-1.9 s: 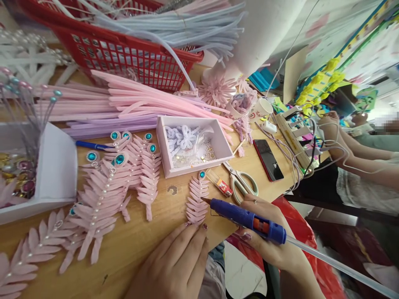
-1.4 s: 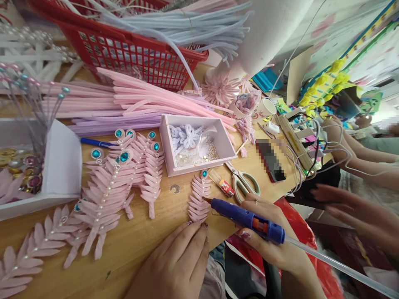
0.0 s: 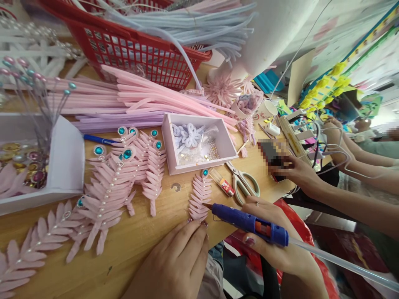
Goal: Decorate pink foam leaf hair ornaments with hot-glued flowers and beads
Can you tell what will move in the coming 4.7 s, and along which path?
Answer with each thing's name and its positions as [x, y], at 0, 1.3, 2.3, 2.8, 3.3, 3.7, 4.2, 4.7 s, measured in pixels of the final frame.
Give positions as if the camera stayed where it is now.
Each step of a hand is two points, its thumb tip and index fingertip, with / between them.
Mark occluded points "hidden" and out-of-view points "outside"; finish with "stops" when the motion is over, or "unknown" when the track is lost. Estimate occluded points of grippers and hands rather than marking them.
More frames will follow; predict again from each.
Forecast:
blue hot glue gun: [251, 224] [274, 161] stops
right hand: [240, 238]/[248, 235] [267, 153]/[262, 166] [216, 147]/[210, 151] [217, 149]/[208, 149] [224, 164]/[220, 167] [217, 202]/[215, 208] [210, 197]/[205, 199] [215, 201]/[205, 202]

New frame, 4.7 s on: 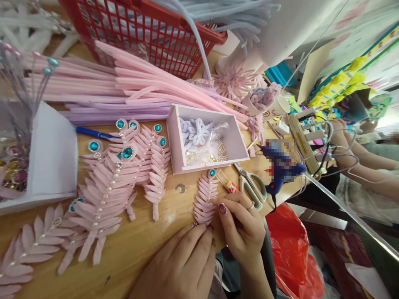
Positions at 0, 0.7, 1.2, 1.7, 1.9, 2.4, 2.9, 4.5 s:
right hand: [222, 206]/[211, 207] [221, 204]/[223, 209] [228, 209]/[230, 221] [228, 146]/[223, 153] [223, 142]/[217, 150] [237, 148]/[231, 151] [221, 207]/[219, 213] [221, 208]/[210, 207]

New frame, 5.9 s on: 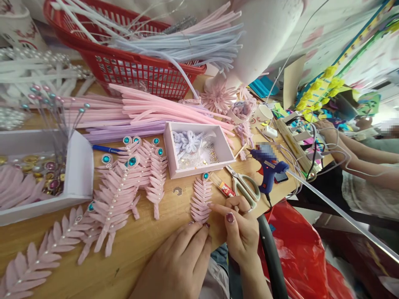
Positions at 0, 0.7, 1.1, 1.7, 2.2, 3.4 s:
blue hot glue gun: [269, 165] [269, 165] [269, 165] [272, 162] [283, 211] [250, 226]
left hand: [203, 255]/[213, 238] [202, 250]/[213, 236] [201, 253]/[212, 238] [202, 250]/[212, 245] stops
right hand: [226, 211]/[207, 206] [223, 212]/[206, 204] [232, 212]/[214, 207] [261, 159]/[259, 166] [260, 214]/[262, 217] [237, 234]/[246, 233]

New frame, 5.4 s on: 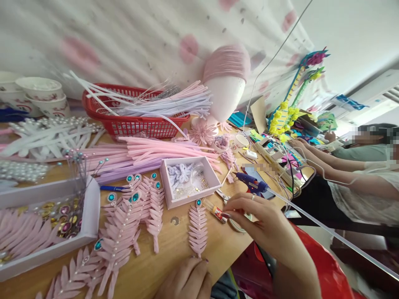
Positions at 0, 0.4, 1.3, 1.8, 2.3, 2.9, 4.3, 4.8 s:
right hand: [225, 208]/[224, 216] [201, 181]/[199, 188] [210, 191]/[211, 197] [213, 234]/[212, 237] [204, 232]/[200, 233] [202, 237]/[201, 235] [251, 232]/[260, 255] [246, 184]/[250, 187]

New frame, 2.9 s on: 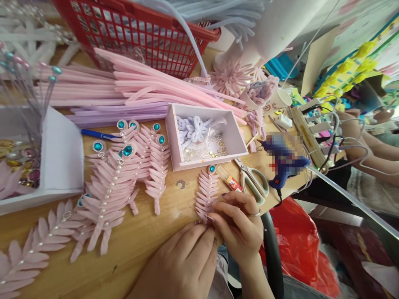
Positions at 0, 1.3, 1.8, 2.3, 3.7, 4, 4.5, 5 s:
blue hot glue gun: [286, 160] [286, 160] [287, 158] [294, 165] [262, 234] [266, 241] stops
left hand: [210, 257]/[220, 237] outside unknown
right hand: [213, 208]/[212, 206] [283, 218]/[280, 238] [279, 156]/[278, 161] [291, 161]/[274, 169] [245, 244]/[258, 242] [249, 251]/[260, 247] [246, 248]/[260, 246] [246, 252]/[260, 246]

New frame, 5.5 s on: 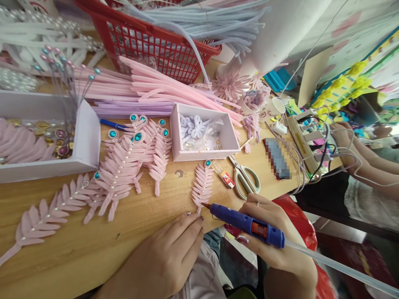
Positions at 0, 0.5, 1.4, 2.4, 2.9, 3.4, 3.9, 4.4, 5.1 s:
blue hot glue gun: [248, 224] [248, 225] [246, 223] [279, 160] stops
right hand: [233, 235]/[242, 232] [232, 235]/[243, 233] [238, 239]/[240, 233] [266, 181]/[277, 195] [224, 135]/[219, 141] [222, 138]/[218, 145] [214, 197]/[210, 200] [211, 197]/[204, 196] [214, 200]/[203, 197]

